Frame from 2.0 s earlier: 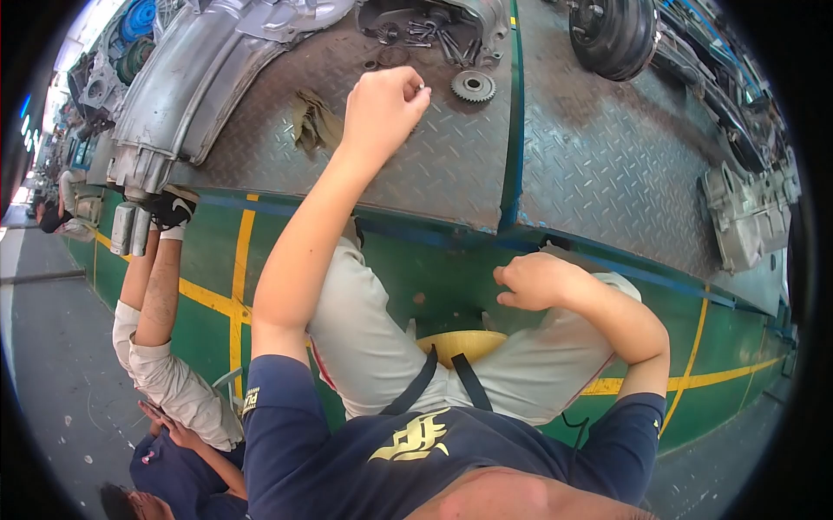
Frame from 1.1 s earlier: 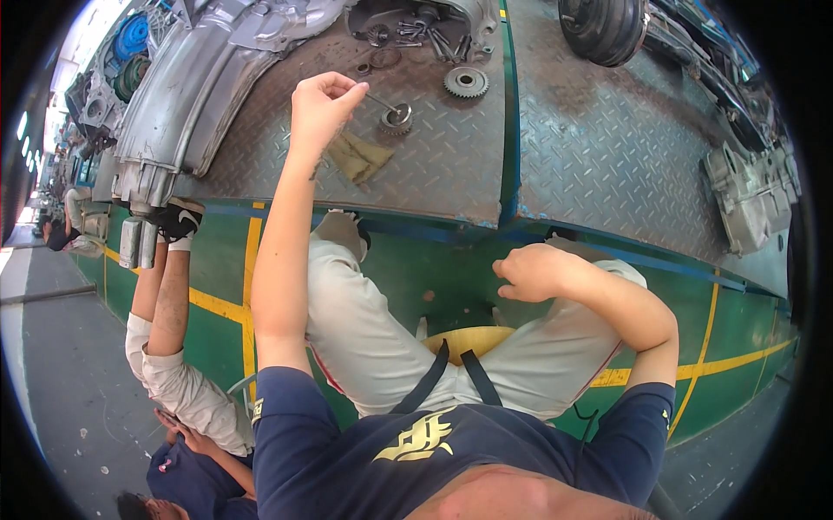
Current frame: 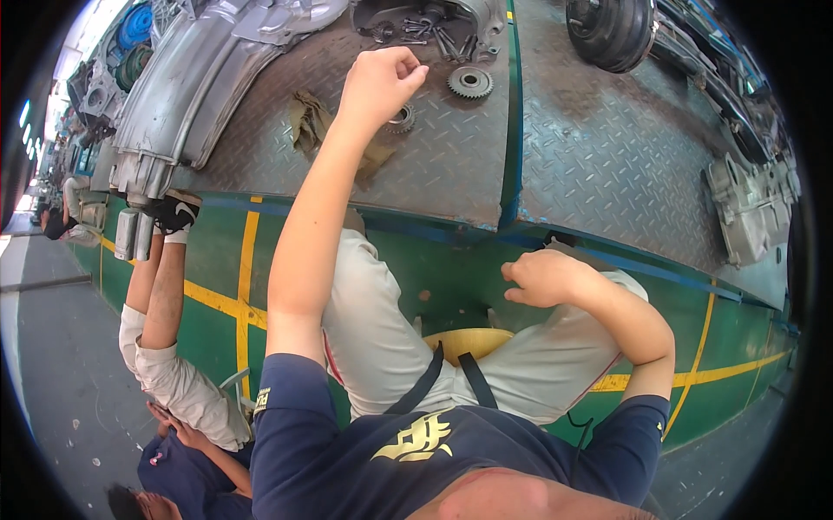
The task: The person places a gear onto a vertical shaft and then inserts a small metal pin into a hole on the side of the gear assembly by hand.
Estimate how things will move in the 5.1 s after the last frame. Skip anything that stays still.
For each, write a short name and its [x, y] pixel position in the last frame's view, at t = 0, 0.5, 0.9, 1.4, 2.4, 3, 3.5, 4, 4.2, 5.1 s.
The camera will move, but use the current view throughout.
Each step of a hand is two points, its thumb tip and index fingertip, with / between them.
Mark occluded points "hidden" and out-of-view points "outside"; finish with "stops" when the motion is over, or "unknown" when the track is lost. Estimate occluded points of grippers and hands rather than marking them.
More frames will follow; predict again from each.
metal engine valve (thin stem with disc head): [392, 102] [388, 97] [392, 106] [422, 113] [388, 102] [397, 111] [403, 99] [390, 102] [391, 105] [397, 88]
left hand: [424, 69]/[413, 68] [376, 73]/[374, 78] [372, 109]/[371, 106] [426, 117]/[418, 109] [361, 89]/[357, 85] [394, 127]/[393, 116] [422, 71]/[408, 65] [372, 86]/[366, 85] [369, 103]/[365, 100] [405, 78]/[401, 73]

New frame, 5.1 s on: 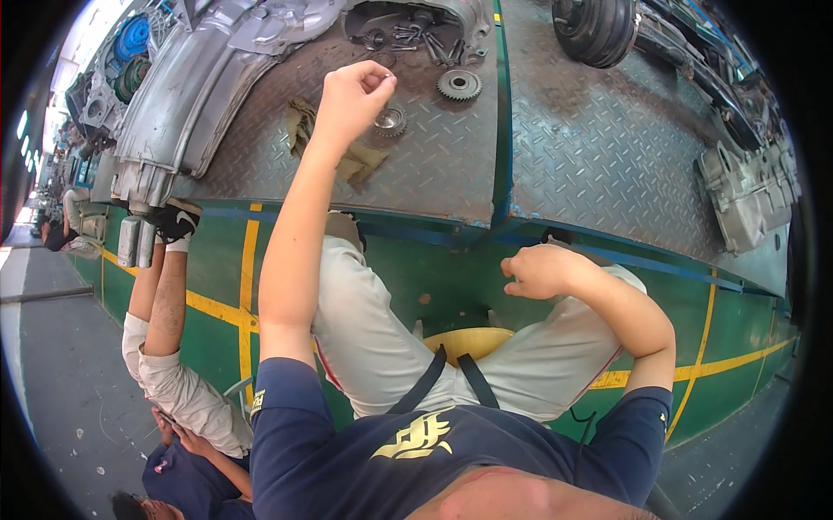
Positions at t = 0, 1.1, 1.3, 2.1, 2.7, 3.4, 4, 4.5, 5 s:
metal engine valve (thin stem with disc head): [387, 94] [395, 120] [405, 100] [378, 113] [412, 130] [380, 105] [376, 116] [382, 120] [410, 108]
left hand: [393, 83]/[390, 79] [397, 127]/[399, 118] [411, 107]/[405, 104] [356, 117]/[358, 114] [409, 140]/[410, 130] [369, 81]/[358, 85] [354, 127]/[353, 118] [371, 144]/[374, 130] [412, 114]/[408, 105]

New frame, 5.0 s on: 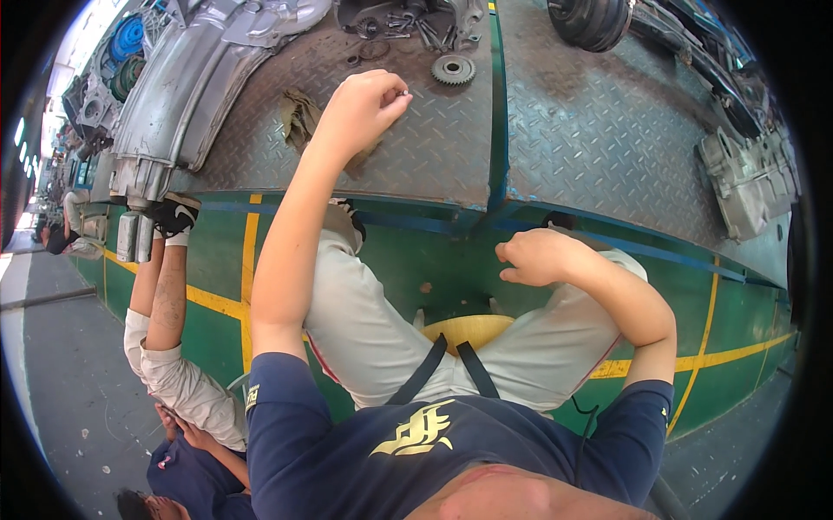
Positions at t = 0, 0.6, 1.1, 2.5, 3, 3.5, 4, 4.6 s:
metal engine valve (thin stem with disc head): [404, 94] [377, 93] [380, 105] [374, 106] [403, 99] [375, 94] [380, 101] [378, 91]
left hand: [406, 99]/[402, 90] [361, 74]/[361, 74] [379, 129]/[380, 119] [364, 125]/[361, 120] [411, 105]/[402, 99] [364, 75]/[359, 79] [375, 116]/[371, 113] [386, 72]/[384, 74]

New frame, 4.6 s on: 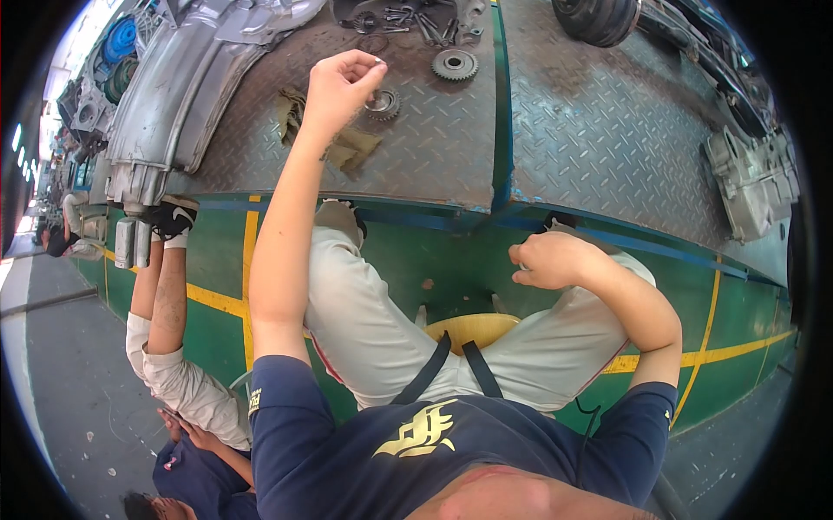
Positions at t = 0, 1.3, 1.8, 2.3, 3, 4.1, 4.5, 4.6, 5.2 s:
metal engine valve (thin stem with disc head): [376, 88] [375, 101] [388, 84] [356, 89] [384, 91] [371, 93] [365, 93] [367, 94] [383, 84]
left hand: [385, 68]/[382, 70] [366, 122]/[371, 110] [392, 85]/[390, 86] [348, 73]/[352, 75] [382, 72]/[385, 72] [370, 76]/[364, 78] [360, 75]/[351, 80] [364, 77]/[354, 81] [385, 68]/[375, 73]

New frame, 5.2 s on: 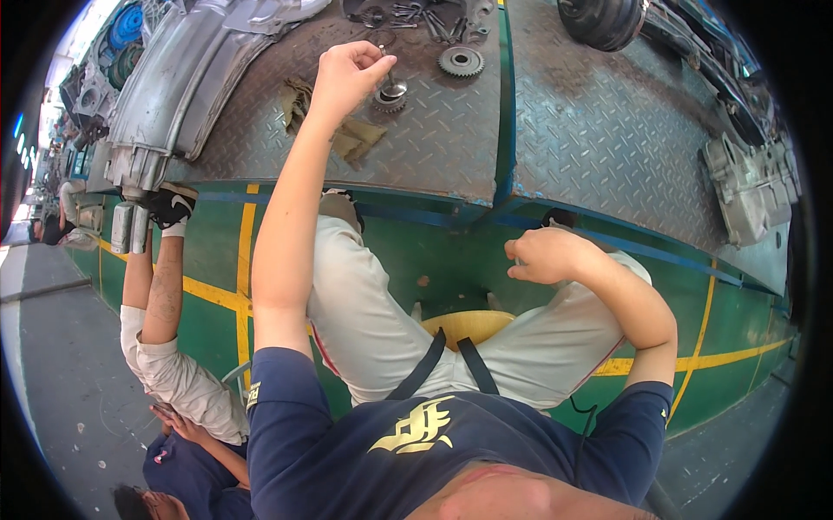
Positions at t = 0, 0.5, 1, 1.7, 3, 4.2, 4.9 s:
metal engine valve (thin stem with disc head): [391, 77] [373, 86] [398, 79] [373, 89] [384, 90] [384, 88] [377, 81]
left hand: [393, 62]/[383, 66] [372, 68]/[363, 75] [401, 64]/[391, 67] [372, 73]/[364, 79] [385, 74]/[375, 82] [382, 70]/[380, 75] [372, 62]/[370, 66]

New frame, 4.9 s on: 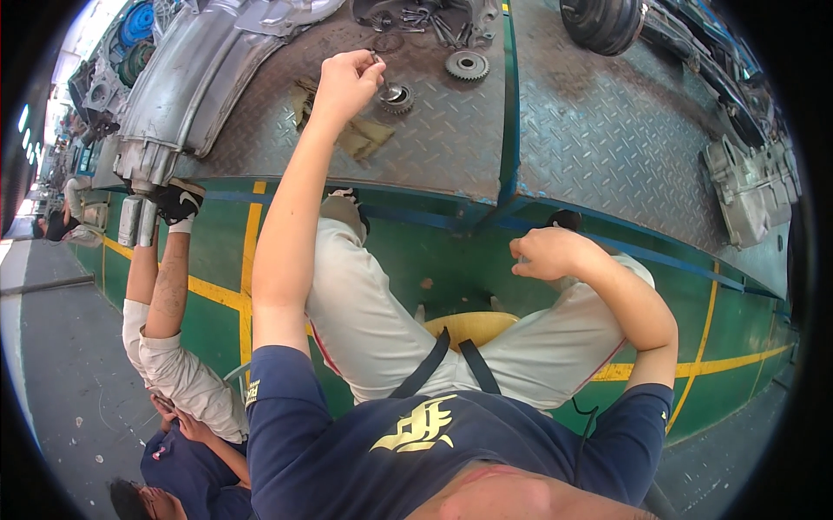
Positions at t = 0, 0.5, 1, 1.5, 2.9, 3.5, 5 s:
left hand: [381, 65]/[379, 69] [389, 75]/[388, 77] [389, 59]/[387, 63] [379, 77]/[380, 82] [393, 76]/[395, 80] [390, 61]/[390, 64] [393, 68]/[395, 70]

